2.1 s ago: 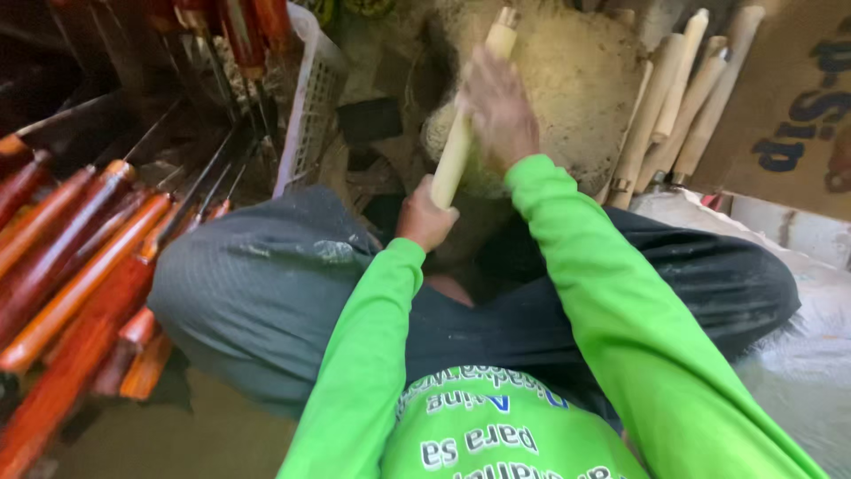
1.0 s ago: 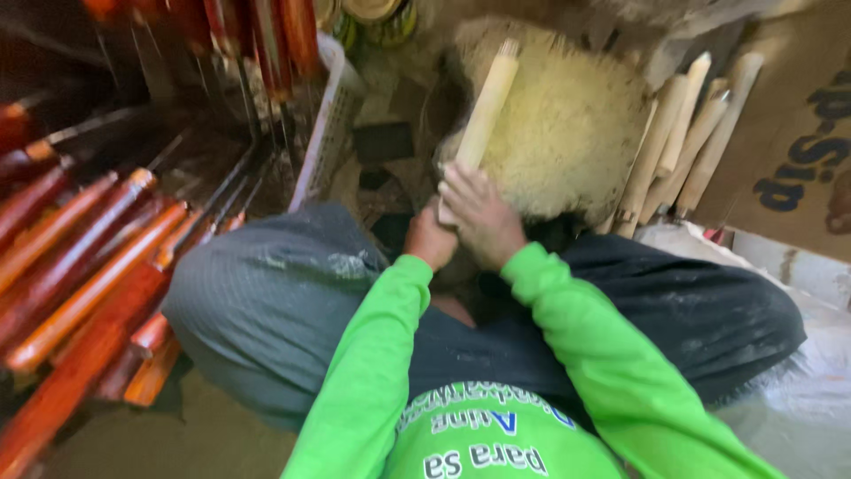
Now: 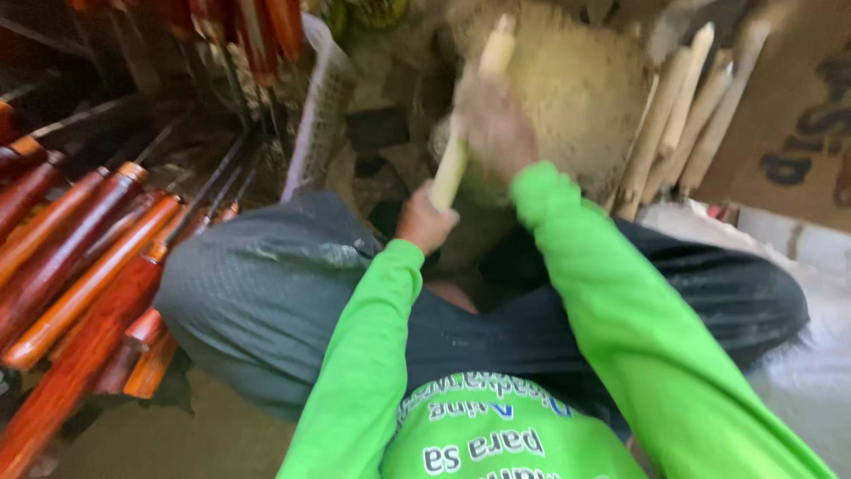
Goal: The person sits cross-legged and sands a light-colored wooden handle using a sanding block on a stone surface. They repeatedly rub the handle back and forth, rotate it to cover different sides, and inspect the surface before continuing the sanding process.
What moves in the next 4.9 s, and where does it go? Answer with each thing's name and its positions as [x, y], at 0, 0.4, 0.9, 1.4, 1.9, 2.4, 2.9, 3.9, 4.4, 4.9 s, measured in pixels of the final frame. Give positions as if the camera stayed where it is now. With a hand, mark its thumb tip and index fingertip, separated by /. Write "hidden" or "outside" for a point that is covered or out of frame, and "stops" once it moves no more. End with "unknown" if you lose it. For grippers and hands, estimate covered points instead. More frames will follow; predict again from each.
small piece of sandpaper: [468, 106] [461, 121] [476, 93] [476, 101] [485, 89] [486, 87] [478, 99] [482, 85] [448, 169] [454, 150]
left hand: [454, 212]/[442, 192] [450, 209]/[439, 183] [444, 212]/[434, 191] [439, 210]/[430, 193] [439, 208]/[427, 188] [439, 207]/[428, 188] [443, 210]/[433, 190] [439, 203]/[419, 183] [447, 215]/[438, 199] [448, 212]/[439, 195]
right hand: [462, 128]/[452, 95] [461, 147]/[451, 118] [468, 124]/[458, 98] [476, 127]/[470, 82] [483, 127]/[476, 85] [480, 115]/[476, 73] [473, 122]/[469, 91] [484, 102]/[473, 53] [458, 181]/[445, 150] [451, 168]/[445, 145]

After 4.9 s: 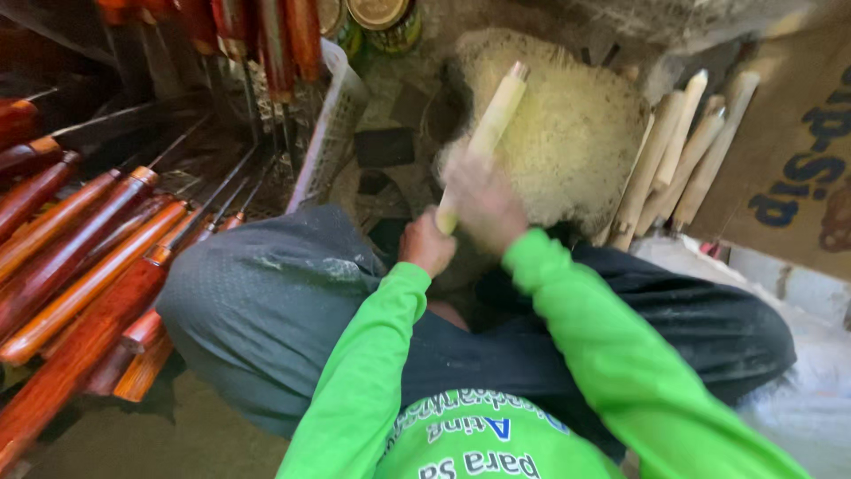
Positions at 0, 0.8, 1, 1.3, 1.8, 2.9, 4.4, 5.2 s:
pale wooden handle: [481, 146] [482, 147] [477, 150] [480, 147] [468, 158] [471, 140] [459, 135] [458, 158]
small piece of sandpaper: [459, 172] [458, 186] [489, 110] [461, 169] [480, 100] [441, 187] [528, 49] [584, 163]
left hand: [450, 233]/[442, 216] [457, 238]/[444, 216] [456, 237]/[444, 217] [456, 237]/[447, 216] [442, 238]/[425, 220] [446, 235]/[436, 214] [445, 221]/[422, 199] [449, 250]/[428, 233]
right hand: [455, 190]/[450, 167] [465, 181]/[460, 146] [479, 141]/[473, 111] [461, 185]/[452, 154] [476, 124]/[469, 79] [445, 202]/[431, 166] [531, 74]/[518, 49] [590, 185]/[578, 166]

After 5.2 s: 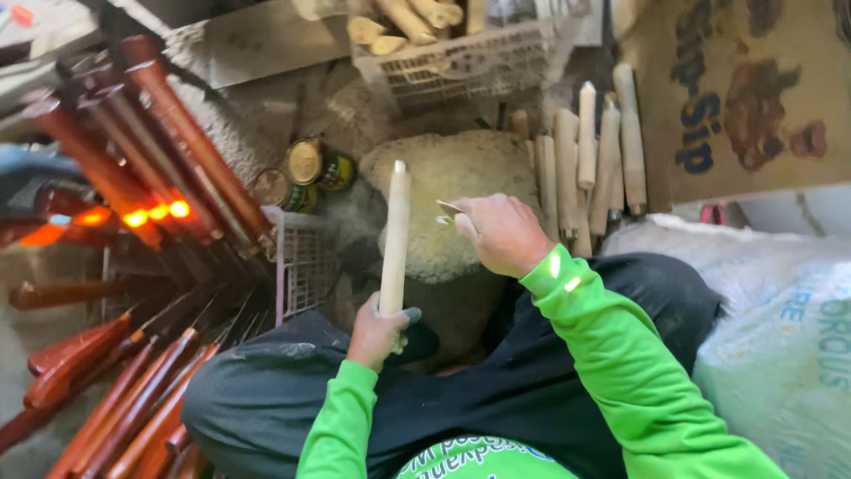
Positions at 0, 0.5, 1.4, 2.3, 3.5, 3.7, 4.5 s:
pale wooden handle: [395, 242] [448, 47] [474, 8] [474, 8] hidden hidden hidden
pale wooden handle: [566, 173] [566, 173] [568, 168] [514, 169] [438, 227] stops
small piece of sandpaper: [451, 209] [490, 182] hidden [595, 119] [412, 238] [430, 203] [428, 214]
left hand: [418, 315]/[401, 307] [453, 113]/[440, 114] [579, 225]/[586, 190] [519, 212]/[509, 187] [440, 283]/[427, 277] [446, 283]/[432, 278] [449, 276]/[408, 254]
right hand: [460, 222]/[453, 212] [505, 196]/[485, 179] [592, 151]/[592, 152] [599, 105]/[595, 108] [416, 246]/[407, 218] [441, 223]/[417, 196] [428, 223]/[417, 200]

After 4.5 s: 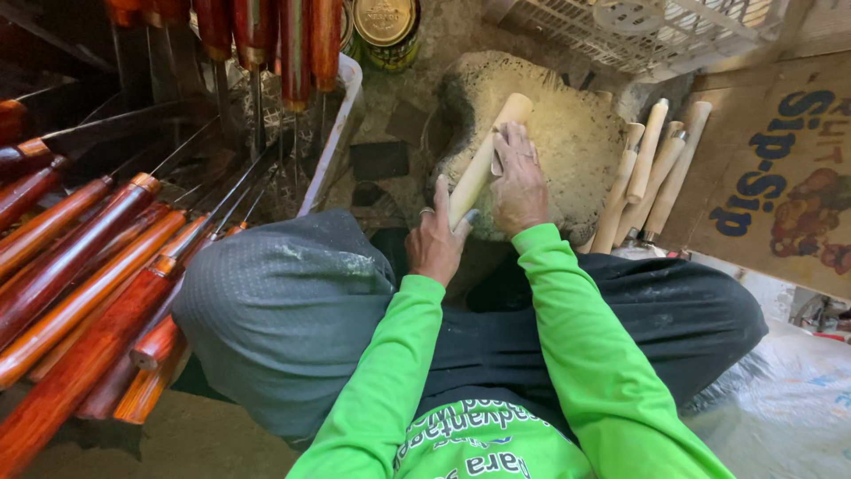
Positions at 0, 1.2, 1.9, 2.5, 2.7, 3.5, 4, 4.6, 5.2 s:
pale wooden handle: [484, 162] [486, 161] [482, 162] [478, 159] [476, 164] [488, 133] stops
small piece of sandpaper: [500, 150] hidden hidden [507, 111] [508, 108] [511, 98] [513, 91] [468, 149] [510, 85]
left hand: [473, 222]/[440, 179] [479, 233]/[457, 183] [480, 225]/[458, 182] [473, 224]/[452, 173] [472, 228]/[449, 175] [459, 185]/[437, 133] [463, 197]/[431, 147] [462, 203]/[440, 151] [465, 202]/[435, 157]
right hand: [496, 160]/[496, 127] [485, 138]/[487, 101] [486, 128]/[495, 79] [497, 105]/[502, 44] [476, 152]/[476, 91] [492, 135]/[497, 86] [503, 118]/[508, 53] [463, 160]/[462, 112] [493, 103]/[500, 65]

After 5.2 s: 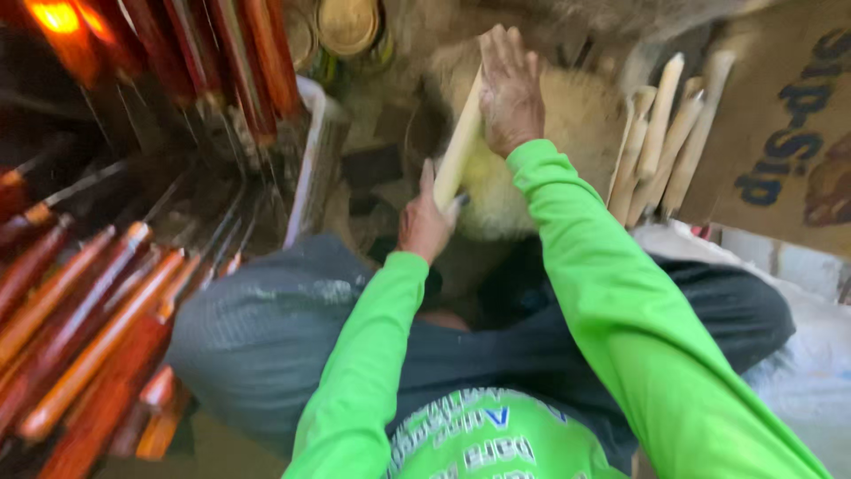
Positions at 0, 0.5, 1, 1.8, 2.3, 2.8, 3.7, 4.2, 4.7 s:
small piece of sandpaper: [489, 73] [480, 89] [471, 105] [468, 114] [466, 120] [461, 147] [485, 83] [459, 138] [451, 155]
right hand: [474, 95]/[476, 52] [475, 96]/[476, 43] [464, 129]/[456, 81] [475, 102]/[467, 45] [455, 143]/[450, 96] [458, 159]/[449, 111] [467, 91]/[460, 24] [445, 146]/[435, 94] [445, 164]/[433, 119]

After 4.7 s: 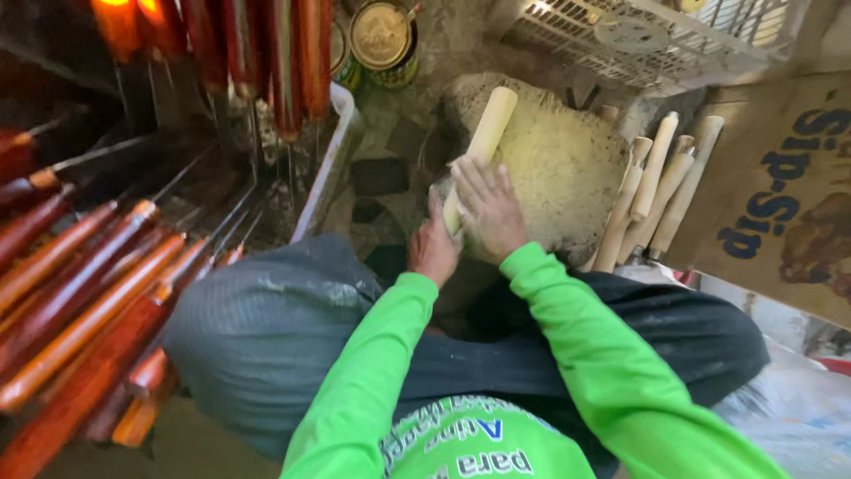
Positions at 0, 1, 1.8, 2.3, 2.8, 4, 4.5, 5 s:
small piece of sandpaper: [463, 174] hidden [480, 144] hidden hidden hidden hidden hidden
right hand: [456, 182]/[451, 138] [478, 129]/[475, 91] [464, 154]/[457, 124] [468, 155]/[464, 108] [457, 175]/[453, 128] [484, 132]/[490, 84] [485, 124]/[490, 78] [482, 150]/[488, 101]

